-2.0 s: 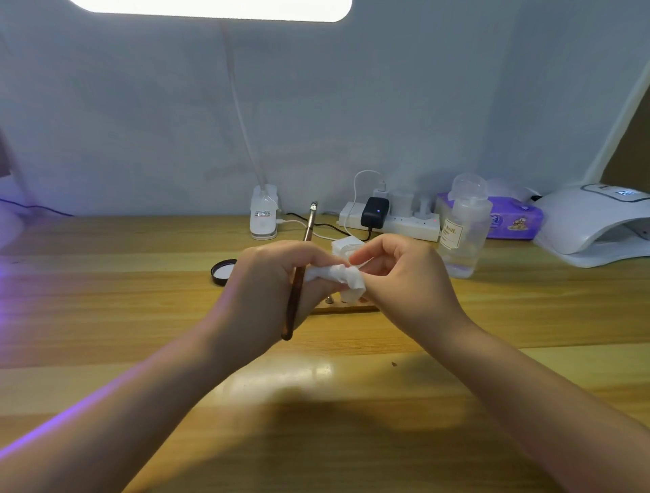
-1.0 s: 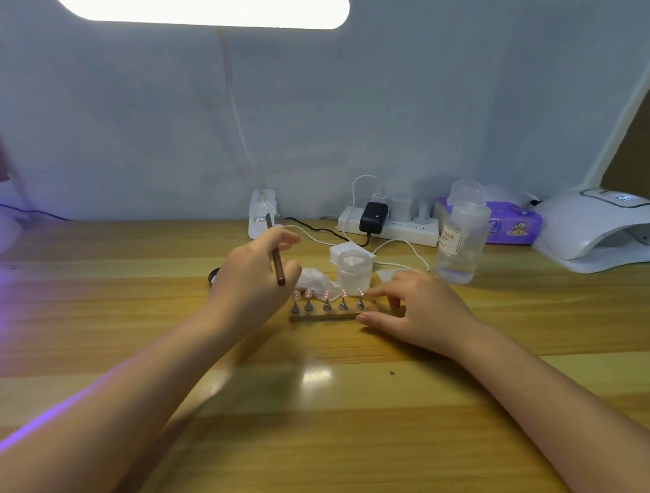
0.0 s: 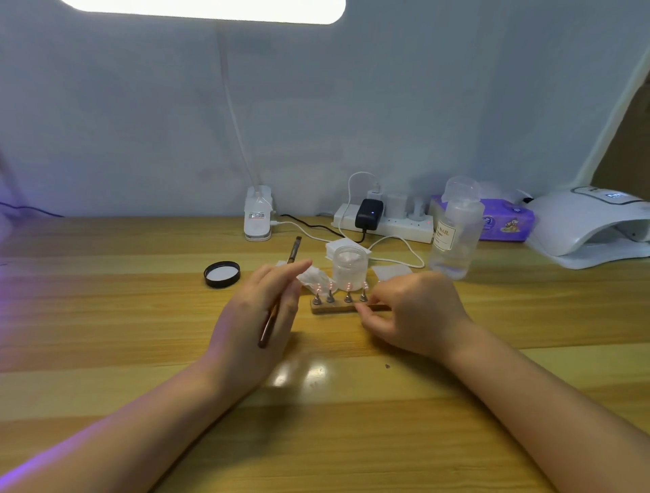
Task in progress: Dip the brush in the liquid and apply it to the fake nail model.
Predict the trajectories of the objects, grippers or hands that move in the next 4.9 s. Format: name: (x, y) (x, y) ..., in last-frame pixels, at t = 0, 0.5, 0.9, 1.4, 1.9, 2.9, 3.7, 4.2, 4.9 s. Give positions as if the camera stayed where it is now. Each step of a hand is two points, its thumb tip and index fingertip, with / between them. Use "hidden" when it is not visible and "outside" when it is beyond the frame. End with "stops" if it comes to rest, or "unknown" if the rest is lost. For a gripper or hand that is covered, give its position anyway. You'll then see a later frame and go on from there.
brown-handled nail brush: (280, 292) (294, 292) (298, 295) (297, 296) (296, 306) (303, 316) (292, 320) (294, 307) (301, 317)
pink fake nail on metal holder: (363, 292) (364, 291) (366, 289) (362, 291) (356, 280) stops
left hand: (298, 284)/(312, 260) (320, 319)/(316, 254) (324, 321)/(321, 259) (323, 317)/(321, 257) (310, 293)/(321, 274) (318, 300)/(332, 291) (313, 298)/(329, 297) (308, 291)/(323, 279) (318, 305)/(335, 291)
right hand: (356, 305)/(370, 307) (348, 300)/(366, 301) (358, 285)/(368, 298) (360, 286)/(359, 289) (354, 282)/(353, 278) stops

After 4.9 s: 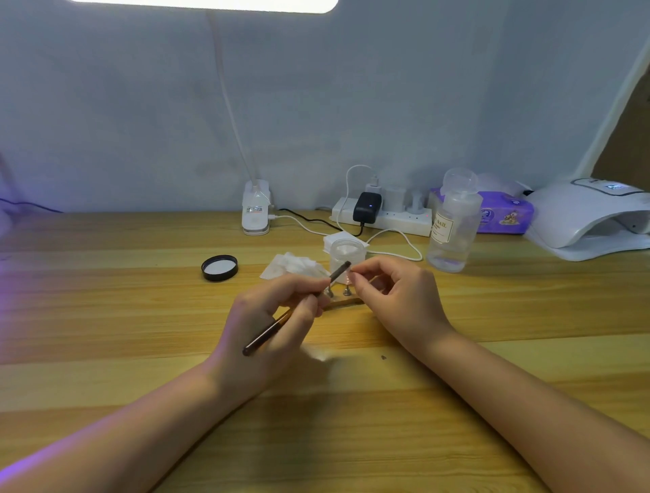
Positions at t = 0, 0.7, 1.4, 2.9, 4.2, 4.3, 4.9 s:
brown-handled nail brush: (297, 308) (292, 306) (290, 298) (299, 306) (285, 295) (286, 295) (293, 301)
left hand: (313, 296)/(330, 283) (307, 291)/(327, 281) (299, 278)/(320, 276) (325, 290)/(335, 274) (302, 275)/(319, 275) (301, 275)/(321, 274) (314, 285)/(330, 279)

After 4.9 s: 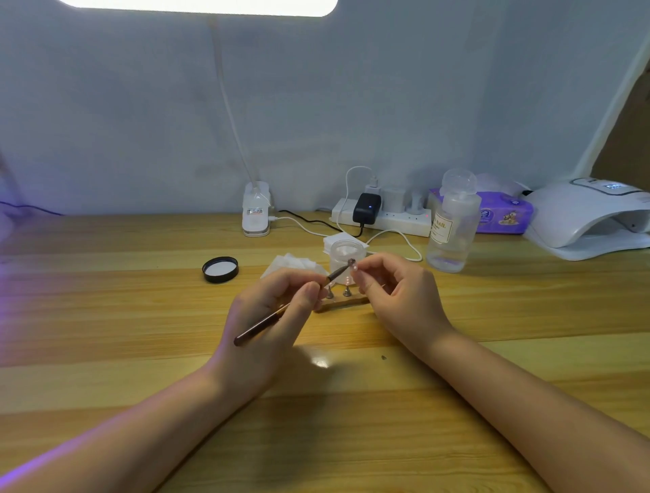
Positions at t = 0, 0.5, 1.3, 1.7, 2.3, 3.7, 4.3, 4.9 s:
brown-handled nail brush: (294, 302) (298, 309) (283, 297) (285, 292) (291, 294) (341, 221) (332, 215) (319, 215)
pink fake nail on metal holder: (354, 267) (356, 269) (362, 281) (365, 280) hidden hidden hidden hidden
left hand: (314, 286)/(330, 279) (321, 292)/(337, 289) (301, 280)/(317, 272) (310, 279)/(323, 276) (311, 282)/(325, 277) (346, 222)/(337, 229) (341, 218)/(340, 229) (329, 216)/(327, 225)
right hand: (356, 273)/(351, 269) (359, 270)/(354, 266) (361, 277)/(362, 282) (352, 286)/(363, 292) (339, 281)/(346, 287) (345, 295)/(351, 295) stops

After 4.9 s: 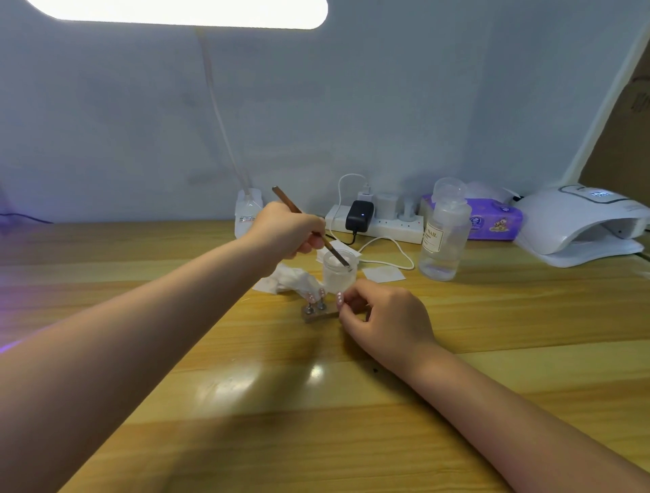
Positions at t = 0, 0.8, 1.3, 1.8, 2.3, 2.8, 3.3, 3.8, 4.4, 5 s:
brown-handled nail brush: (311, 226) (310, 215) (283, 294) (283, 320) (278, 318) (279, 316) (272, 314) (273, 327) (273, 323) (273, 313)
pink fake nail on metal holder: (340, 300) (339, 299) (342, 293) (337, 290) (338, 288) stops
left hand: (320, 227)/(319, 235) (322, 206)/(321, 215) (299, 280)/(303, 281) (297, 304)/(313, 301) (293, 302)/(309, 297) (293, 304)/(311, 298) (281, 295)/(302, 293) (289, 302)/(312, 304) (286, 305)/(308, 302) (298, 298)/(306, 287)
right hand: (340, 303)/(341, 304) (338, 302)/(339, 305) (339, 295)/(339, 295) (337, 294)/(335, 290) (339, 292)/(336, 292) (339, 291)/(338, 290) (338, 291)/(337, 291) (341, 291)/(339, 288) stops

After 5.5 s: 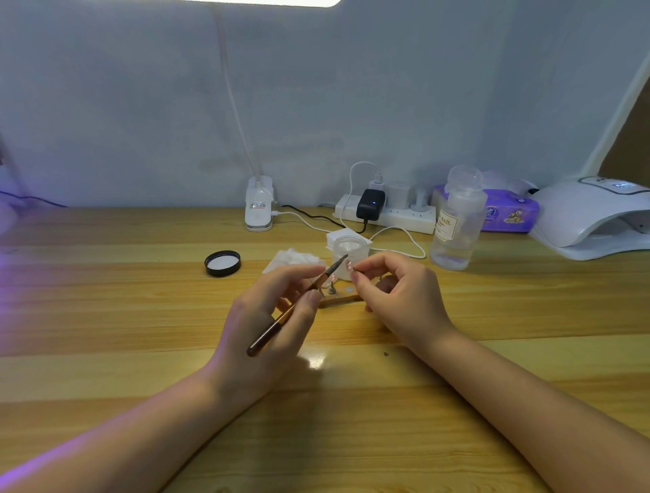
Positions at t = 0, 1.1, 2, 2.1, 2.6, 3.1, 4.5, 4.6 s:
brown-handled nail brush: (298, 304) (294, 305) (292, 309) (289, 310) (283, 294) (284, 287) (287, 309) (288, 304)
left hand: (318, 291)/(329, 267) (313, 292)/(332, 281) (312, 297)/(329, 289) (308, 294)/(326, 290) (303, 281)/(319, 274) (303, 279)/(311, 273) (304, 292)/(323, 287) (304, 288)/(323, 282)

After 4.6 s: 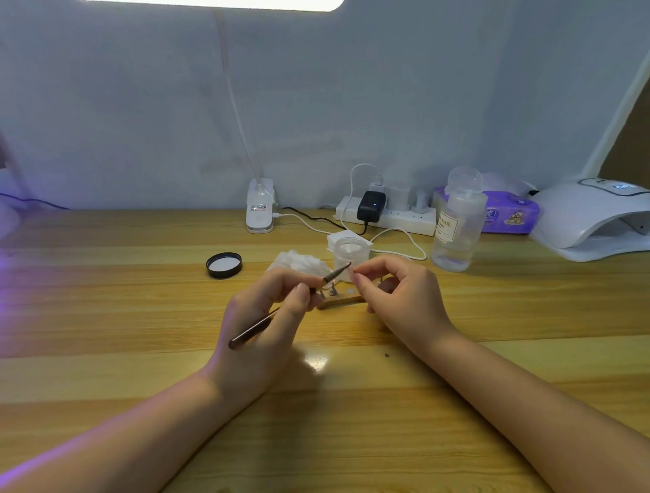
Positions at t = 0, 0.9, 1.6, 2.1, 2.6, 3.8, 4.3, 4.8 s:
left hand: (305, 289)/(324, 283) (297, 287)/(318, 285) (300, 286)/(321, 281) (294, 282)/(314, 275) (306, 288)/(325, 285) (315, 291)/(331, 281) (312, 288)/(327, 274) (311, 288)/(327, 276)

